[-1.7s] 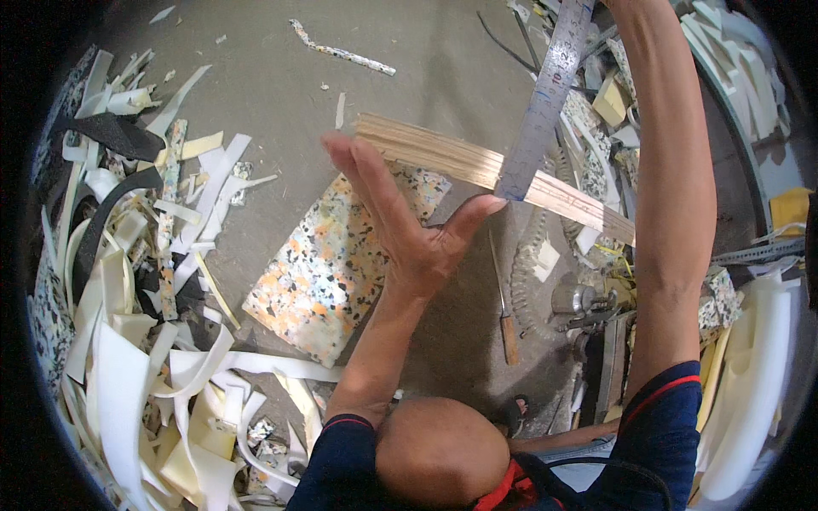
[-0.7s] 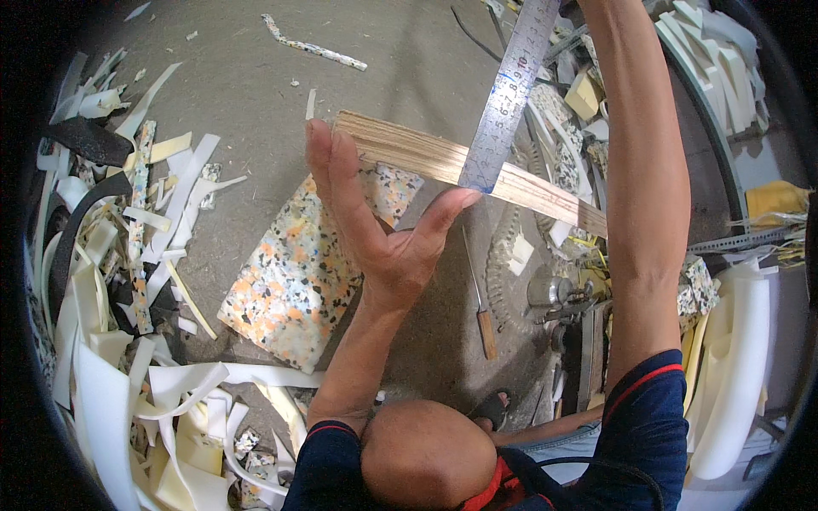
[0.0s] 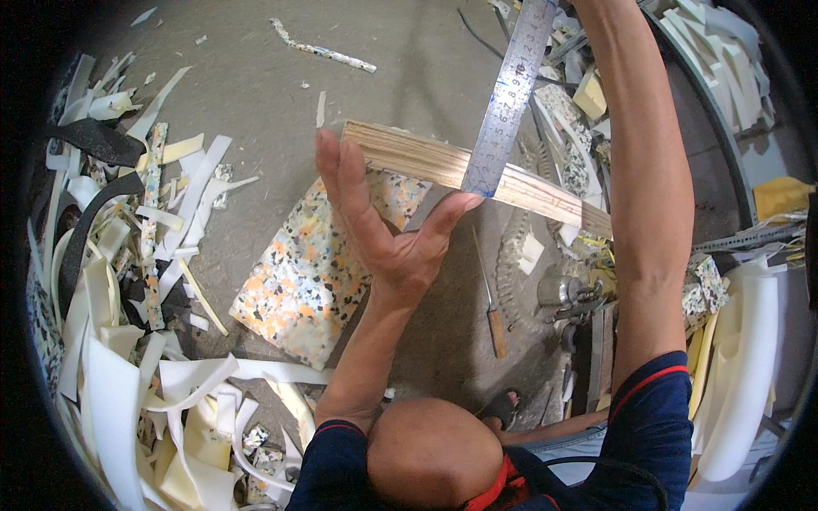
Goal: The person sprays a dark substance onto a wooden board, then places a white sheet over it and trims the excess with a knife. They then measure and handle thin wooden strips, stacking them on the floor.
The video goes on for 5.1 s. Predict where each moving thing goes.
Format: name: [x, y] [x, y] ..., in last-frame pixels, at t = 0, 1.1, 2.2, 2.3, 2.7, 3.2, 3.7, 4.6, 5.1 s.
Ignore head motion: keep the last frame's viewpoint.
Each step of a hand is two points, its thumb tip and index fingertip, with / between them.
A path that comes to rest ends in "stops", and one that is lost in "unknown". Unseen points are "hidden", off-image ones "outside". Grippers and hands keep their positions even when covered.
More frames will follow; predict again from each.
plywood board with white sheet: [470, 172] [506, 197] hidden hidden [462, 121] [508, 124] [475, 127] [478, 301] [499, 333]
long steel ruler: [515, 87] [663, 239] [638, 349] [636, 379] [638, 367] [641, 351] [643, 333] stops
large speckled foam slab: [320, 262] [320, 262] [320, 262] [320, 262] [320, 262] [320, 262] [275, 292] [225, 422] [225, 422]
left hand: [473, 210]/[344, 146] [414, 190]/[312, 156] unknown
right hand: outside [697, 83]/[694, 104] [628, 438]/[630, 443] [624, 449]/[629, 455] [613, 345]/[611, 341] [376, 274]/[387, 279] [288, 344]/[292, 350] [500, 352]/[502, 335] [556, 343]/[566, 323]

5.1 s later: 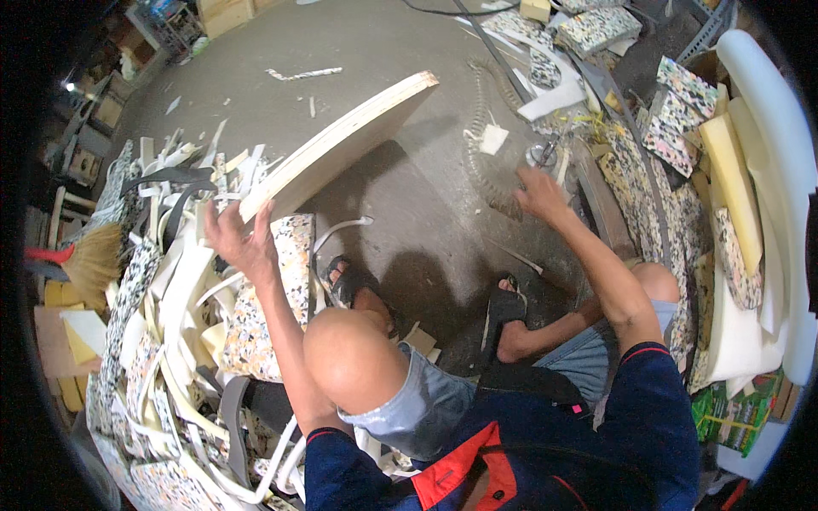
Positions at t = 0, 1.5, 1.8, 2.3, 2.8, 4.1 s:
plywood board with white sheet: [335, 147] [336, 211] [343, 217] [365, 203] [365, 184] [362, 198]
left hand: [269, 202]/[241, 203] [306, 279]/[268, 273] [313, 288]/[272, 282] [281, 279]/[249, 271] [266, 260]/[246, 248] [277, 282]/[248, 269]
right hand: [517, 197]/[522, 177] [429, 195]/[411, 174] [431, 200]/[410, 170] [526, 211]/[537, 173] [576, 373]/[579, 367] [544, 368]/[566, 359]

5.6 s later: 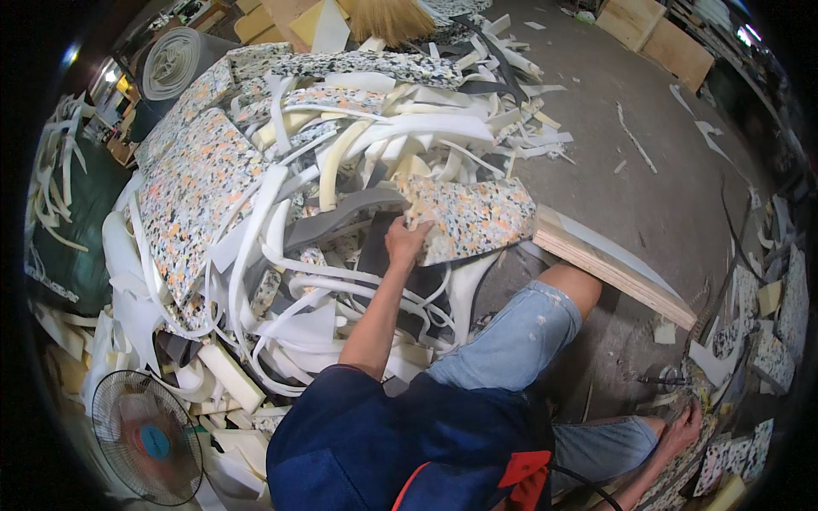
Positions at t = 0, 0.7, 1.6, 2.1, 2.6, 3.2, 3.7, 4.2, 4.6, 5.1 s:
large speckled foam slab: [470, 217] [475, 207] [590, 206] [596, 208] [578, 232] [583, 242] [583, 237] [578, 231] [581, 232] [578, 239]
left hand: [426, 225]/[400, 220] [445, 215]/[436, 199] [617, 235]/[595, 222] [565, 207]/[559, 178] [541, 222]/[541, 206] [544, 225]/[540, 200] [544, 229]/[543, 204] [558, 234]/[551, 201] [457, 224]/[457, 212] [347, 150]/[340, 138]
right hand: [690, 408]/[695, 399] [679, 402]/[678, 402] [639, 268]/[648, 230] [649, 249]/[654, 219] [613, 264]/[628, 244] [617, 272]/[627, 251] [609, 278]/[628, 251] [579, 269]/[591, 231] [582, 268]/[594, 233] [575, 271]/[590, 234]

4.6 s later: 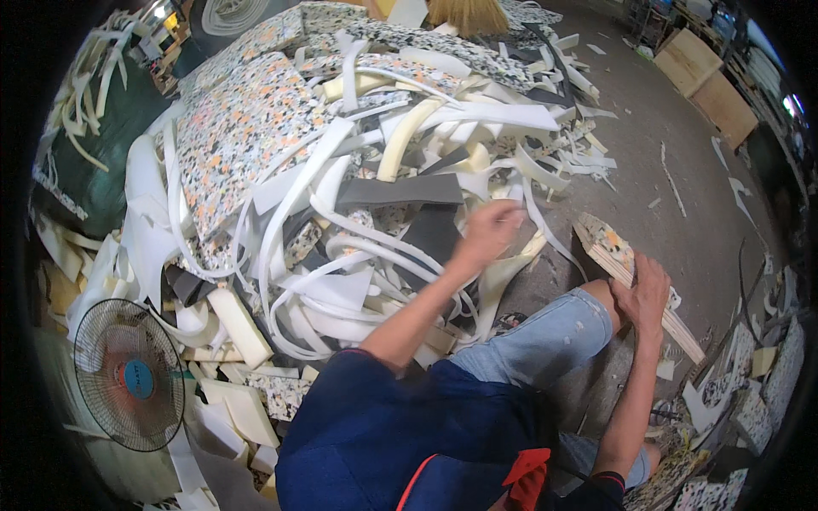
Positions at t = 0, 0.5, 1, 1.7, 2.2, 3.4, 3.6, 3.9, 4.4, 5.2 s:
plywood board with white sheet: [639, 287] [637, 284] [652, 294] [652, 303] stops
long steel ruler: [718, 429] [718, 429] [718, 429] [718, 429] [718, 429] [718, 429] [718, 429] [718, 429] [682, 475] [647, 510]
large speckled foam slab: [620, 252] [618, 256] [629, 255] [622, 259] [633, 269] stops
narrow speckled foam piece: [406, 72] [406, 72] [407, 82] [689, 228] [660, 265] [652, 259] [654, 259] [642, 241] [651, 254] [658, 265]
left hand: [517, 217]/[518, 206] [419, 123]/[414, 110] [411, 87]/[412, 69] [667, 223]/[671, 206] [656, 263]/[650, 253] [630, 252]/[627, 230] [631, 248]/[629, 225] [615, 226]/[620, 204] [620, 226]/[621, 213] [630, 232]/[631, 224]
right hand: [619, 284]/[635, 254] [613, 284]/[632, 254] [611, 283]/[631, 255] [609, 285]/[637, 257] [669, 291]/[685, 280] [671, 290]/[677, 277] [672, 283]/[677, 274] [681, 334]/[700, 328] outside outside

